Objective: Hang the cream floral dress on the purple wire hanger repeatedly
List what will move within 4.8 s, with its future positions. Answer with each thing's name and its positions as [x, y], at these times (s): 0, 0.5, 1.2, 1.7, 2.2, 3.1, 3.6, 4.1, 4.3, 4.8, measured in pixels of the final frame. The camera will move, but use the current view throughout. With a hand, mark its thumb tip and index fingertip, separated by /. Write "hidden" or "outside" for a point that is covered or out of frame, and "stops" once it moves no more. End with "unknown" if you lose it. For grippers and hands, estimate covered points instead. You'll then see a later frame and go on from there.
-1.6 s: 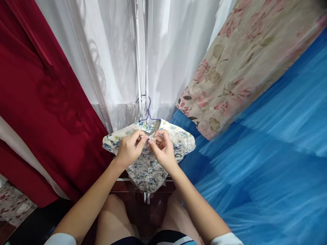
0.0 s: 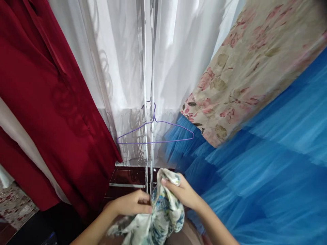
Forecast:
cream dress with blue flowers: [161, 214] [153, 182] [154, 169] [162, 175] [154, 171] hidden hidden [137, 171] [137, 171] [140, 170]
purple wire hanger: [155, 129] [155, 129] [157, 129] [152, 128] [153, 129] hidden hidden [143, 129] stops
left hand: [153, 210]/[157, 211] [117, 162]/[117, 161] [129, 138]/[136, 133] [130, 135]/[131, 131] [112, 141]/[112, 141] unknown
right hand: [162, 181]/[165, 187] [173, 152]/[170, 152] [184, 148]/[191, 129] unknown

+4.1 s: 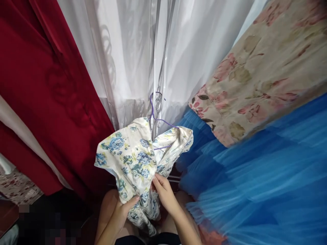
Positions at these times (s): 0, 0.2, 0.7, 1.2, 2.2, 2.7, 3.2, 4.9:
cream dress with blue flowers: [141, 167] [140, 168] [143, 166] [148, 161] [140, 156] [157, 185] [183, 194] [153, 162]
purple wire hanger: [154, 125] [154, 125] [154, 125] [154, 125] [154, 125] [154, 125] [154, 125] [151, 119]
left hand: [137, 193]/[137, 183] [139, 190]/[144, 182] [134, 190]/[128, 181] [148, 193]/[153, 198] [95, 124]/[99, 127] [158, 165]/[160, 170] unknown
right hand: [153, 177]/[153, 190] [154, 178]/[153, 186] [157, 186]/[159, 198] [154, 145]/[153, 154] [146, 160]/[148, 168] [161, 193]/[159, 180] [199, 170]/[200, 175] [177, 131]/[166, 138]

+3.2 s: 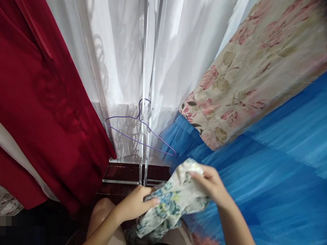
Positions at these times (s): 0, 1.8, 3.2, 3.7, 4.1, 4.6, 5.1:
cream dress with blue flowers: [171, 199] [143, 167] [139, 168] [145, 168] [139, 167] [162, 163] [143, 168]
purple wire hanger: [139, 129] [140, 125] [159, 119] [151, 129] stops
right hand: [186, 173]/[187, 178] [165, 136]/[156, 143] [177, 151]/[179, 128] [158, 186]/[154, 184] [136, 187]/[139, 192] [142, 198]/[144, 200] [150, 145]/[151, 149]

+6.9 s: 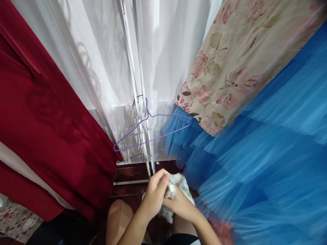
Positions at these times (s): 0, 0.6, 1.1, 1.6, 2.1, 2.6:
cream dress with blue flowers: [175, 189] [164, 212] [144, 171] [142, 168] [154, 176] [160, 169]
left hand: [165, 172]/[167, 182] [138, 209]/[140, 211] [112, 149]/[112, 150] [117, 144]/[116, 148] [127, 140]/[125, 134] [117, 133]/[116, 128]
right hand: [159, 195]/[157, 182] [166, 188]/[171, 200] [161, 143]/[157, 138] [158, 148]/[156, 151] [181, 148]/[196, 129] [186, 134]/[188, 141]

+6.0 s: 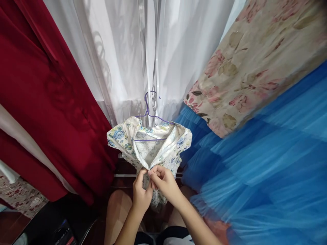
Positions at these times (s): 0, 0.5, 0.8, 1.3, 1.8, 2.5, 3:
cream dress with blue flowers: [151, 153] [146, 157] [147, 162] [146, 147] [163, 173] [189, 176] [155, 160]
left hand: [151, 178]/[151, 177] [156, 181]/[159, 182] [143, 140]/[143, 130] [96, 122]/[100, 128] [146, 154]/[147, 159] [161, 180]/[160, 184] [119, 152]/[119, 150]
right hand: [148, 173]/[151, 180] [149, 122]/[151, 130] [150, 131]/[153, 139] [147, 149]/[151, 154] [161, 177]/[163, 176] [197, 148]/[199, 149] [168, 130]/[161, 122]

